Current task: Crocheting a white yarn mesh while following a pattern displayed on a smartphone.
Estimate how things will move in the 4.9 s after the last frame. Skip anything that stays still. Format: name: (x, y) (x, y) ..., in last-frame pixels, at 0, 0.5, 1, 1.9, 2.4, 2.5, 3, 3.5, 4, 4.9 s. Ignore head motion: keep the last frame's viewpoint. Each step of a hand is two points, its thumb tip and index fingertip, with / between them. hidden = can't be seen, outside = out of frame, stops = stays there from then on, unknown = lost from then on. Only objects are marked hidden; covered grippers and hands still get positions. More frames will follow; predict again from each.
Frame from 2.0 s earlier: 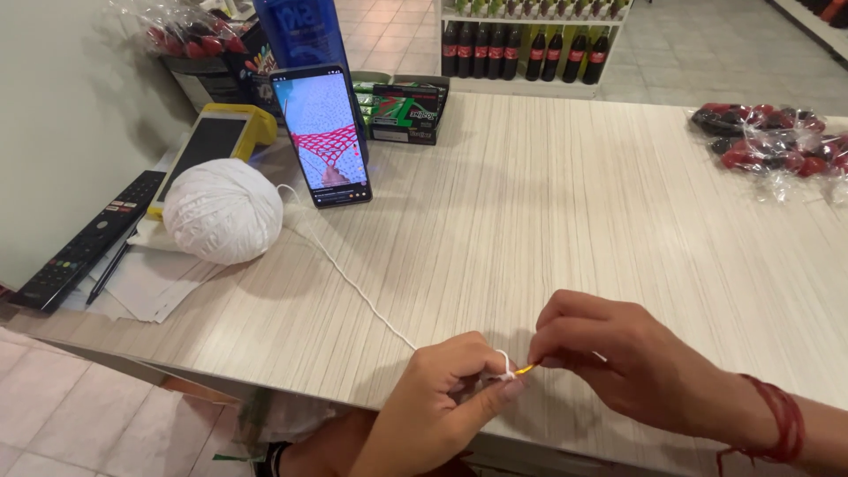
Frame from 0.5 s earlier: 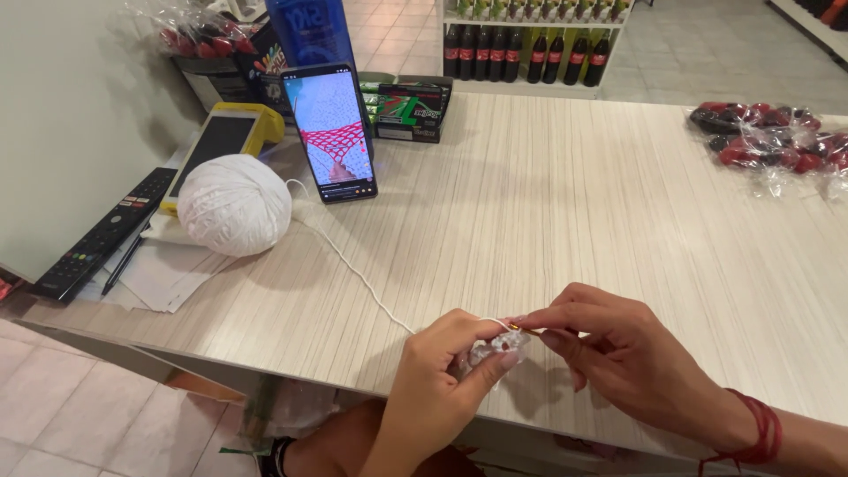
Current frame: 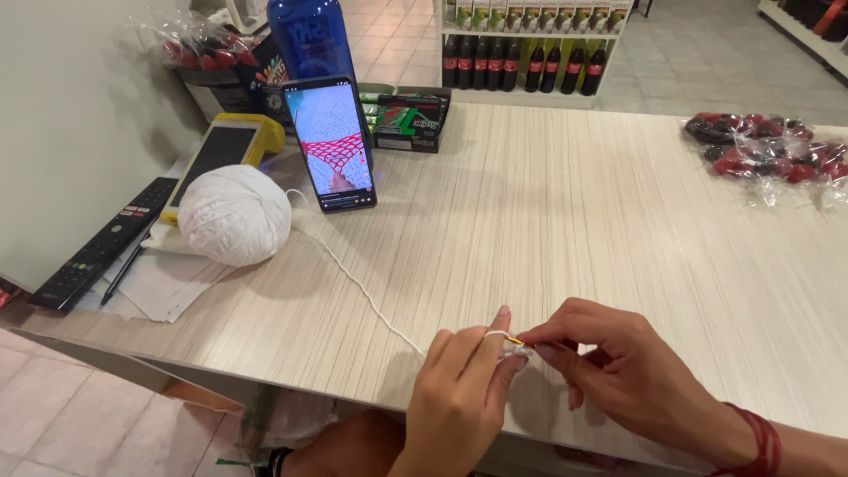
gold crochet hook: (517, 342) (522, 333) (511, 351) (526, 352) (525, 354) (526, 351) (518, 343) (510, 340) (522, 346) (525, 370)
white crocheted mesh piece: (514, 352) (518, 359) (506, 368) (497, 381) (503, 379) (501, 379) (509, 354) (503, 368) (498, 375) (493, 396)
left hand: (521, 352)/(506, 313) (535, 381)/(519, 329) (520, 357)/(512, 363) (503, 354)/(510, 378) (511, 359)/(513, 371) (513, 357)/(510, 363) (513, 337)/(507, 318) (511, 353)/(514, 353) (504, 358)/(514, 376) (496, 378)/(500, 398)
right hand: (542, 350)/(511, 346) (545, 347)/(524, 341) (543, 355)/(526, 342) (557, 351)/(538, 342) (539, 356)/(499, 346) (549, 357)/(503, 346) (541, 348)/(510, 348) (555, 342)/(523, 333) (556, 355)/(539, 337) (575, 336)/(533, 359)

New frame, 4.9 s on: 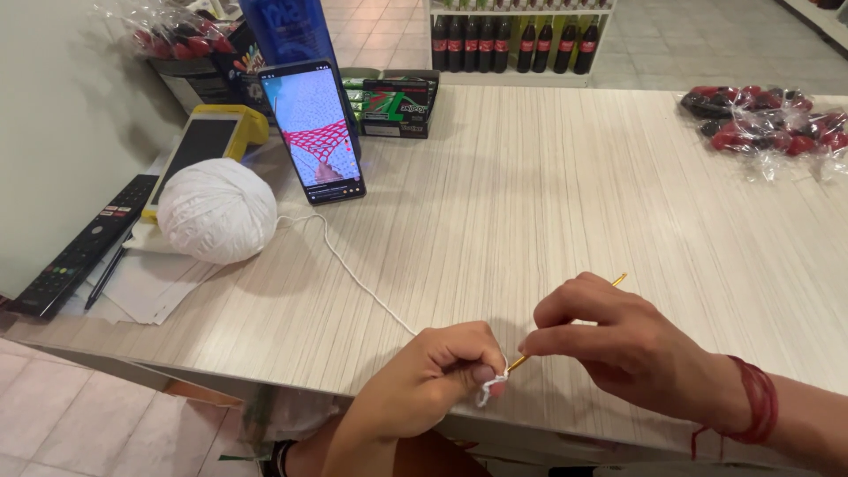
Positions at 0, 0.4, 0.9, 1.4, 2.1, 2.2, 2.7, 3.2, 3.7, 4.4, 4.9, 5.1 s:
gold crochet hook: (521, 360) (520, 366) (503, 342) (512, 328) (515, 325) (518, 324) (499, 338) (498, 347) (510, 337) (519, 343) (521, 358) (518, 349)
white crocheted mesh piece: (489, 388) (499, 390) (491, 364) (509, 345) (514, 345) (516, 344) (509, 363) (512, 367) (503, 368) (492, 375) (495, 387) (491, 386)
left hand: (492, 369)/(496, 390) (504, 377)/(505, 394) (510, 354)/(508, 339) (515, 348)/(490, 297) (522, 350)/(493, 302) (526, 353)/(492, 299) (514, 348)/(508, 340) (518, 355)/(516, 336) (510, 353)/(504, 361) (496, 350)/(497, 376) (502, 360)/(506, 383) (499, 357)/(500, 384)
right hand: (572, 323)/(529, 349) (537, 342)/(524, 362) (538, 345)/(505, 340) (535, 334)/(521, 343) (535, 334)/(524, 348) (536, 333)/(524, 346) (530, 342)/(514, 341) (544, 348)/(515, 343) (543, 341)/(524, 325) (556, 341)/(536, 327) (536, 348)/(528, 356) (538, 337)/(526, 342)

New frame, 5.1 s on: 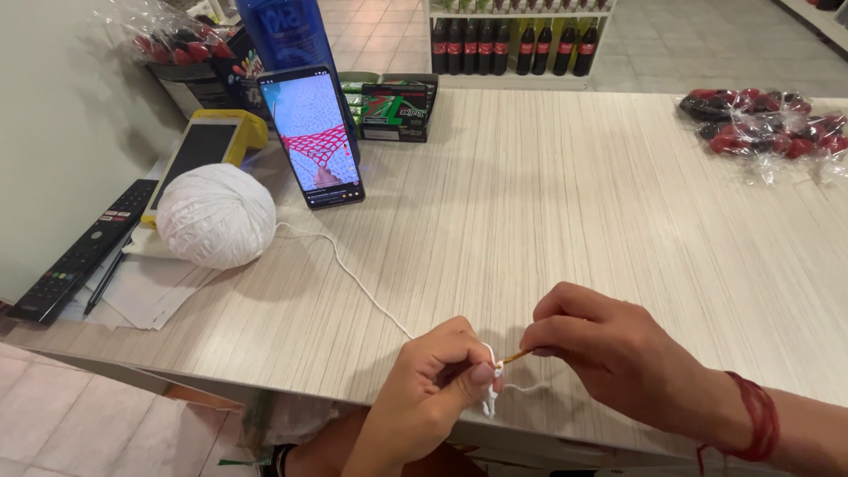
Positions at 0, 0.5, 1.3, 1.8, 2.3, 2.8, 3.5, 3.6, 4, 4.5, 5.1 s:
gold crochet hook: (518, 355) (521, 356) (516, 348) (520, 330) (521, 328) (509, 328) (506, 342) (510, 342) (518, 337) (506, 340) (494, 348)
white crocheted mesh piece: (490, 394) (484, 394) (495, 370) (514, 351) (515, 348) (517, 351) (508, 365) (511, 362) (514, 354) (525, 366) (509, 388)
left hand: (498, 364)/(499, 391) (489, 355)/(489, 389) (502, 360)/(507, 338) (518, 356)/(492, 303) (516, 359)/(503, 314) (504, 351)/(508, 316) (510, 342)/(505, 307) (514, 338)/(502, 306) (518, 342)/(504, 310) (516, 357)/(512, 330) (503, 362)/(511, 323)
right hand: (537, 344)/(526, 349) (560, 352)/(538, 344) (534, 351)/(500, 343) (531, 330)/(519, 340) (536, 330)/(518, 330) (535, 336)/(509, 328) (537, 348)/(515, 350) (539, 349)/(522, 351) (542, 342)/(529, 345) (526, 348)/(513, 348) (529, 350)/(514, 341)

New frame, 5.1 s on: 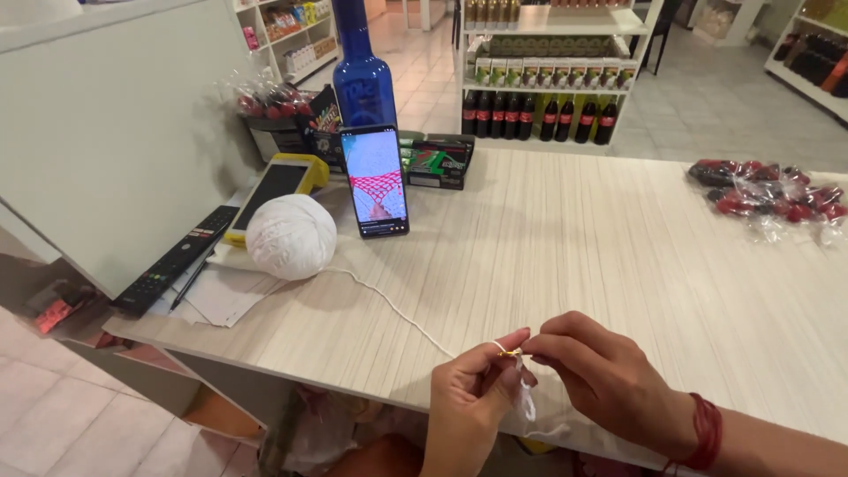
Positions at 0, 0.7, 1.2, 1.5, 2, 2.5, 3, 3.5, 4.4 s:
gold crochet hook: (511, 352) (524, 351) (534, 360) (538, 363) (533, 356) (532, 351) (527, 344) (527, 347) (530, 372)
white crocheted mesh piece: (525, 392) (516, 407) (515, 417) (517, 418) (520, 401) (518, 372) (510, 379) (506, 395) (506, 416)
left hand: (519, 367)/(527, 333) (515, 371)/(526, 380) (513, 370)/(528, 394) (516, 374)/(540, 387) (516, 367)/(518, 394) (489, 351)/(503, 318) (506, 356)/(525, 328) (500, 362)/(524, 382) (479, 395)/(502, 415)
right hand: (544, 355)/(530, 346) (552, 345)/(540, 340) (535, 358)/(554, 355) (564, 340)/(562, 356) (550, 355)/(511, 352) (547, 352)/(523, 348) (543, 348)/(522, 339) (562, 344)/(543, 335) (549, 359)/(531, 375)

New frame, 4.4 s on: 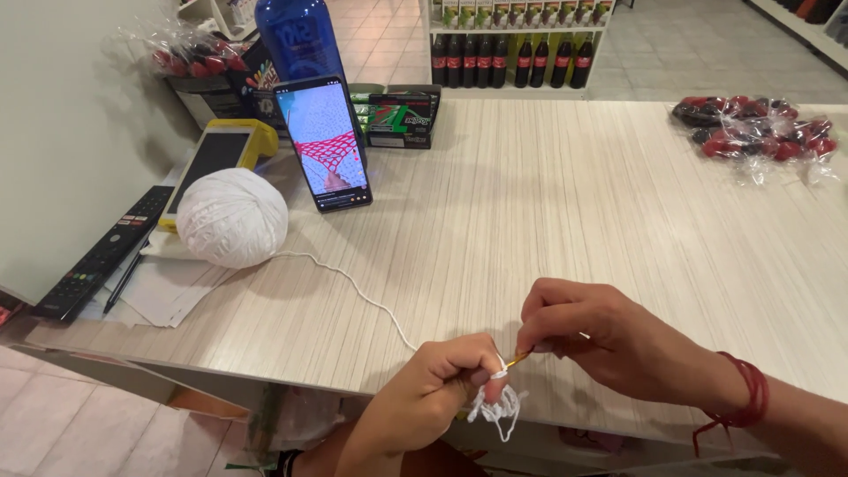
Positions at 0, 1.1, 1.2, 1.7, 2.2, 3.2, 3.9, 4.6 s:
gold crochet hook: (519, 356) (511, 337) (511, 335) (517, 329) (518, 327) (511, 355) (505, 341) (501, 353)
white crocheted mesh piece: (496, 403) (492, 373) (493, 371) (499, 343) (500, 339) (502, 378) (486, 374) (474, 356)
left hand: (467, 382)/(491, 404) (475, 352)/(500, 354) (473, 351)/(495, 352) (501, 329)/(489, 298) (502, 340)/(499, 308) (506, 365)/(497, 376) (469, 371)/(492, 340) (485, 356)/(489, 349)
right hand: (539, 341)/(521, 361) (526, 338)/(489, 331) (525, 336)/(490, 330) (532, 331)/(500, 327) (531, 328)/(499, 322) (530, 358)/(489, 350) (559, 333)/(508, 337) (565, 353)/(512, 342)

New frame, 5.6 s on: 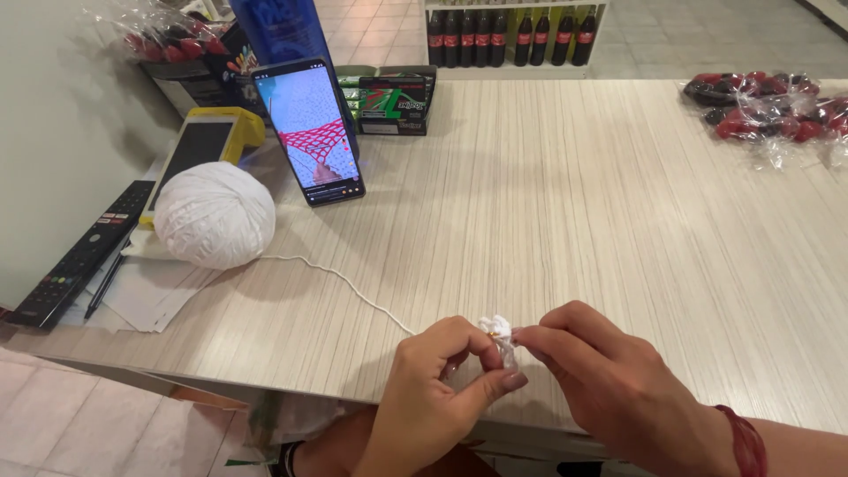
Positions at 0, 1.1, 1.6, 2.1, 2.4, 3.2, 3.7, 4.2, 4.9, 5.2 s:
gold crochet hook: (505, 338) (510, 352) (511, 364) (504, 361) (498, 360) (494, 368) (499, 361) (502, 355) (503, 343) (504, 339)
white crocheted mesh piece: (500, 337) (495, 351) (497, 360) (492, 380) (498, 380) (481, 383) (493, 381) (494, 380) (513, 379) (510, 374)
left hand: (523, 375)/(492, 375) (496, 372)/(463, 377) (492, 380)/(472, 374) (499, 390)/(496, 368) (504, 385)/(505, 379) (517, 382)/(502, 382) (477, 343)/(479, 333) (488, 341)/(487, 333) (495, 345)/(474, 333) (492, 349)/(479, 366)
right hand: (542, 352)/(521, 336) (555, 361)/(523, 341) (539, 354)/(523, 356) (532, 359)/(508, 351) (524, 362)/(507, 361) (524, 374)/(506, 365) (524, 362)/(522, 373) (523, 358)/(529, 369) (527, 349)/(529, 370) (528, 350)/(528, 363)

